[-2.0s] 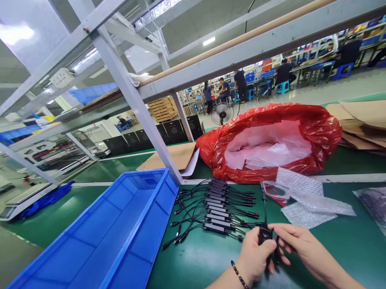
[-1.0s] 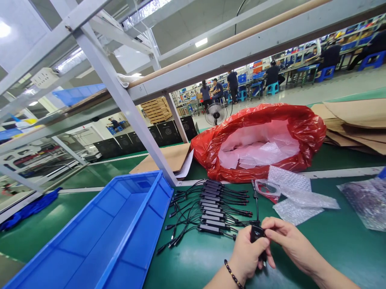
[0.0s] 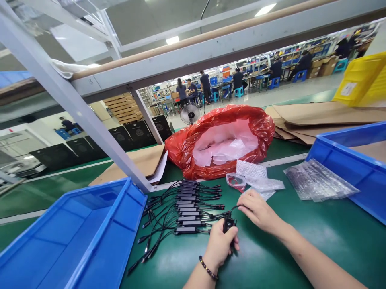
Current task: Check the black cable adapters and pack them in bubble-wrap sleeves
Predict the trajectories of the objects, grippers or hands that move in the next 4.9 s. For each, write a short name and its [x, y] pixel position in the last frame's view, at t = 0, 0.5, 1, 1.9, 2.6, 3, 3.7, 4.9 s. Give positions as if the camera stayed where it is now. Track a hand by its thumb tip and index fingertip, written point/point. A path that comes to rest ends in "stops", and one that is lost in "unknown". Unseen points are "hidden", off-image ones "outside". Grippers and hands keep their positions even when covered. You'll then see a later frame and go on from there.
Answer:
black cable adapter: [229, 230] [222, 225] [240, 240] [227, 220] [223, 217] [237, 227] [230, 215] [221, 217]
bubble-wrap sleeve: [261, 194] [261, 194] [261, 194] [252, 194] [235, 198] [247, 189] [231, 204] [219, 214]
left hand: [239, 226]/[234, 229] [227, 214]/[230, 216] [254, 239]/[251, 232] [240, 225]/[239, 231] [235, 221]/[235, 224] [249, 240]/[248, 244] [240, 226]/[238, 226] [227, 216]/[228, 211]
right hand: [240, 207]/[236, 208] [228, 226]/[236, 235] [229, 225]/[228, 232] [255, 202]/[253, 205] [237, 206]/[234, 207] [248, 191]/[245, 192] [238, 213]/[233, 205] [231, 220]/[226, 207]

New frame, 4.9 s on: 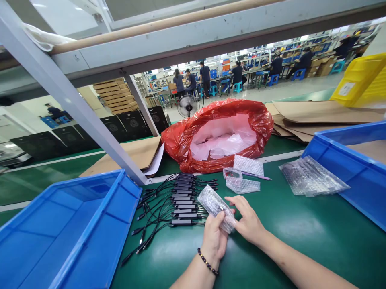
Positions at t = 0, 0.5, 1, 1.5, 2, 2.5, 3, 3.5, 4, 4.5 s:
black cable adapter: [218, 210] [217, 211] [224, 209] [225, 210] [280, 167] hidden hidden hidden hidden hidden
black cable adapter: [182, 222] [182, 222] [182, 222] [182, 222] [182, 222] [182, 222] [182, 222] [182, 222] [182, 222] [214, 221]
bubble-wrap sleeve: [217, 208] [216, 208] [225, 208] [227, 208] [281, 165] [291, 170] [290, 170] [289, 179] stops
left hand: [224, 210]/[225, 205] [223, 211]/[221, 203] [237, 219]/[234, 209] [240, 222]/[238, 214] [254, 241]/[248, 233] [253, 238]/[248, 235] [254, 239]/[249, 236] outside outside [243, 229]/[246, 237]
right hand: [227, 214]/[223, 200] [233, 220]/[222, 199] [228, 213]/[226, 215] [229, 217]/[224, 200] [279, 172]/[276, 167] [290, 177]/[288, 174] [293, 179]/[290, 173] [227, 211]/[226, 211] [204, 229]/[206, 227] [235, 213]/[233, 217]

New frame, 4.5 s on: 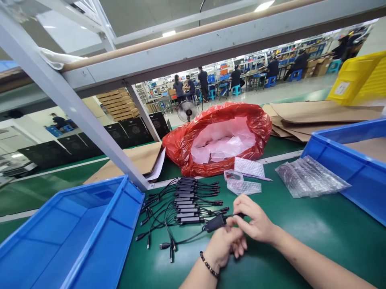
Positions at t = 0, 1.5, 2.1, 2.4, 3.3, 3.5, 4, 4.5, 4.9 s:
black cable adapter: [215, 223] [216, 212] [229, 220] [227, 219] [235, 227] [232, 225] [218, 220] [242, 230] [230, 219]
left hand: [244, 230]/[248, 239] [218, 210]/[214, 203] [235, 218]/[233, 217] [234, 216]/[234, 215] [246, 227]/[241, 230] [243, 224]/[237, 227] [224, 210]/[224, 213] [256, 246]/[253, 243] [244, 230]/[242, 229]
right hand: [236, 215]/[234, 219] [222, 232]/[232, 240] [237, 213]/[236, 215] [232, 212]/[229, 219] [240, 199]/[235, 199] [252, 188]/[250, 187] [226, 229]/[228, 221] [233, 216]/[235, 225] [253, 190]/[248, 177]

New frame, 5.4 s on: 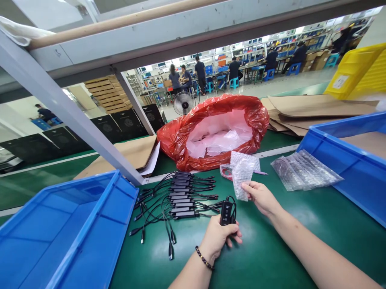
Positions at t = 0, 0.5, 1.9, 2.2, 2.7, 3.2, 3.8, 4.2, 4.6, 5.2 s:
black cable adapter: [226, 214] [229, 217] [212, 205] [217, 207] [215, 208] [222, 209] [226, 210] [228, 210] [276, 166] hidden
bubble-wrap sleeve: [242, 178] [236, 188] [208, 200] [215, 204] [212, 205] [221, 208] [226, 210] [230, 208] [278, 164] [283, 164]
left hand: [239, 226]/[237, 225] [243, 230]/[242, 230] [206, 200]/[209, 195] [219, 207]/[220, 201] [221, 209]/[217, 201] [231, 214]/[229, 204] [238, 220]/[234, 209] [237, 216]/[236, 210] [246, 226]/[242, 223] [247, 226]/[243, 226]
right hand: [241, 184]/[241, 189] [235, 192]/[233, 191] [228, 222]/[220, 200] [224, 217]/[220, 195] [227, 219]/[219, 211] [228, 216]/[221, 206] [227, 212]/[222, 209] [230, 210]/[226, 204] [273, 169]/[274, 160] [282, 172]/[277, 167]

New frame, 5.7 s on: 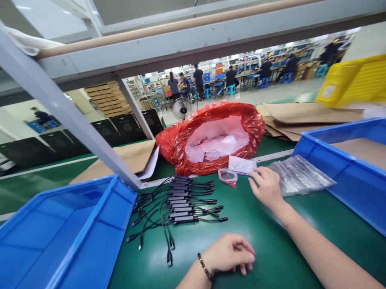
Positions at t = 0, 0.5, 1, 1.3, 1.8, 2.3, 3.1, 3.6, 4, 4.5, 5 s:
black cable adapter: [184, 219] [184, 219] [217, 223] [219, 213] [216, 215] [210, 210] [207, 214] [220, 220] [223, 227] [230, 230] [211, 219]
left hand: [258, 256]/[253, 257] [256, 288]/outside [242, 235]/[245, 233] [220, 211]/[227, 215] [213, 219]/[221, 208] [213, 212]/[202, 197] [214, 209]/[213, 207] [230, 217]/[229, 216] [232, 222]/[231, 224] [242, 232]/[235, 234] [215, 209]/[217, 209]
right hand: [251, 179]/[248, 176] [204, 221]/[205, 223] [240, 222]/[247, 225] [236, 217]/[238, 216] [233, 210]/[236, 217] [220, 229]/[225, 239] [227, 218]/[225, 221] [227, 211]/[223, 217] [228, 216]/[230, 219] [243, 191]/[241, 193] [222, 223]/[229, 220]

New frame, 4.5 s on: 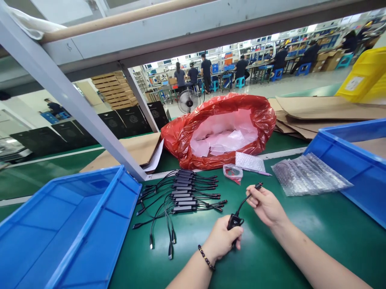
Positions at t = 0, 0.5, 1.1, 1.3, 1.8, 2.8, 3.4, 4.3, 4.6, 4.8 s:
black cable adapter: [234, 226] [214, 215] [240, 230] [229, 216] [228, 215] [238, 224] [233, 213] [219, 200] [214, 206] [220, 208]
bubble-wrap sleeve: [250, 162] [250, 162] [250, 162] [250, 162] [251, 162] [241, 189] [233, 200] [216, 190] [210, 202] [217, 205]
left hand: [246, 228]/[239, 230] [219, 204]/[220, 205] [251, 241]/[249, 241] [241, 227]/[240, 227] [240, 224]/[236, 222] [250, 241]/[249, 239] [242, 224]/[236, 216] [210, 197]/[219, 197] [209, 198]/[212, 196] [217, 203]/[219, 200]
right hand: [249, 188]/[247, 190] [226, 219]/[233, 216] [231, 210]/[235, 221] [243, 183]/[240, 182] [253, 166]/[255, 167] [244, 187]/[239, 187] [239, 198]/[232, 199] [227, 218]/[220, 199] [224, 223]/[220, 196] [225, 216]/[223, 193]

